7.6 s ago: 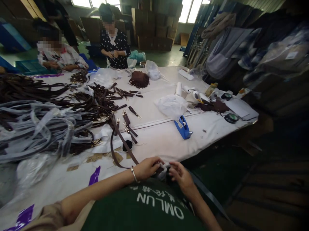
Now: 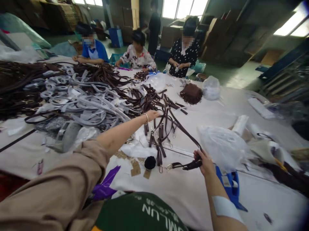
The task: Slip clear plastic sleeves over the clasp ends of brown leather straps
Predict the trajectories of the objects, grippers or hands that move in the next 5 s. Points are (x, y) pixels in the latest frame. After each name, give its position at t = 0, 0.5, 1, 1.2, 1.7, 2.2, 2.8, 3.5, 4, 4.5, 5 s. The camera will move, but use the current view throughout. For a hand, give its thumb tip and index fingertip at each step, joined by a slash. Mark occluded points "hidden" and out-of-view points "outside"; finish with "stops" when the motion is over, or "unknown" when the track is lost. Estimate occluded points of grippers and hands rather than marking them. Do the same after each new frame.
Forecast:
long brown leather strap with gold clasps: (186, 133) (193, 146) (196, 148) stops
clear plastic sleeve: hidden hidden hidden hidden hidden hidden (146, 152) (145, 167) (137, 182) (152, 180) (168, 197)
right hand: (197, 151)/(198, 152) (198, 166)/(202, 163) (153, 165)/(151, 163) (153, 166)/(150, 168) (155, 159)/(154, 160) (153, 163)/(152, 166) (148, 153)/(149, 157) (141, 173)/(139, 171) (163, 167)/(161, 164) (145, 194)/(144, 194) (169, 192)/(169, 195)

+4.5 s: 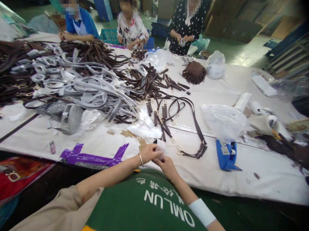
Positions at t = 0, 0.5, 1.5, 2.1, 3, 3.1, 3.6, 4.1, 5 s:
long brown leather strap with gold clasps: (197, 125) (197, 125) (193, 131) (187, 126) (186, 134) (186, 134) (182, 134) (196, 131) (197, 132)
clear plastic sleeve: (160, 149) (176, 160) (172, 165) (184, 165) (176, 167) (176, 167) (174, 168) (174, 163) (175, 166)
left hand: (162, 153)/(161, 152) (177, 161)/(174, 163) (176, 160)/(176, 161) (182, 166)/(184, 165) (182, 161)/(183, 165) (183, 162)/(184, 167) (178, 168)/(177, 172) (177, 159)/(178, 165) (179, 165)/(177, 164)
right hand: (155, 159)/(154, 160) (177, 156)/(177, 159) (205, 153)/(203, 153) (215, 145)/(211, 146) (193, 158)/(191, 156) (190, 159)/(189, 157) (186, 151)/(182, 152) (186, 158)/(186, 154) (183, 162)/(183, 160)

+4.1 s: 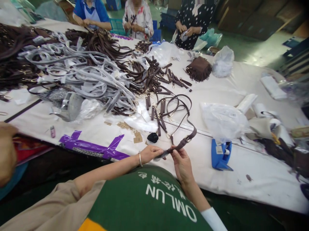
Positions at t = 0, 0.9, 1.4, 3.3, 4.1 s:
long brown leather strap with gold clasps: (191, 128) (191, 131) (190, 131) (146, 123) (167, 126)
clear plastic sleeve: (162, 155) (163, 158) (162, 155) (129, 153) (143, 148)
left hand: (165, 151)/(166, 158) (166, 157)/(165, 157) (167, 154)/(166, 155) (128, 149)/(134, 138) (143, 148)/(142, 146)
right hand: (174, 151)/(175, 147) (171, 155)/(171, 153) (170, 156)/(168, 152) unknown

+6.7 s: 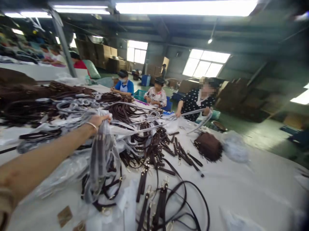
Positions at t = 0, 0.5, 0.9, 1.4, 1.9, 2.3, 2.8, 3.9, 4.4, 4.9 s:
bunch of plastic-sleeved straps: (102, 154) (164, 160) (209, 165) stops

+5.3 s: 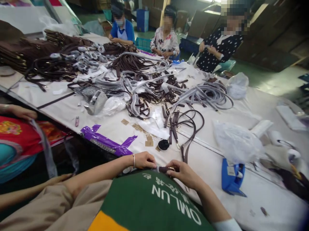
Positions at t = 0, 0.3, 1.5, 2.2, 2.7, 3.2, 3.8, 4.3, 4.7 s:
long brown leather strap with gold clasps: (191, 140) (191, 134) (197, 138) (199, 141) (200, 141) (201, 141) (200, 143) (199, 141) (202, 141)
clear plastic sleeve: (155, 169) (160, 167) (171, 158) (176, 164) (176, 164) (175, 166) (178, 163) (178, 163) (181, 163)
left hand: (157, 168)/(155, 169) (163, 163)/(160, 167) (170, 162)/(169, 162) (175, 165)/(173, 166) (176, 167)/(174, 168) (176, 167)/(174, 168) (178, 164)/(177, 165) (177, 166)/(176, 166) (180, 163)/(178, 164)
right hand: (169, 172)/(167, 169) (169, 171)/(166, 167) (180, 162)/(178, 158) (178, 167)/(177, 167) (179, 168)/(177, 166) (181, 170)/(178, 171) (181, 166)/(179, 168) (180, 165)/(179, 166) (184, 167)/(181, 163)

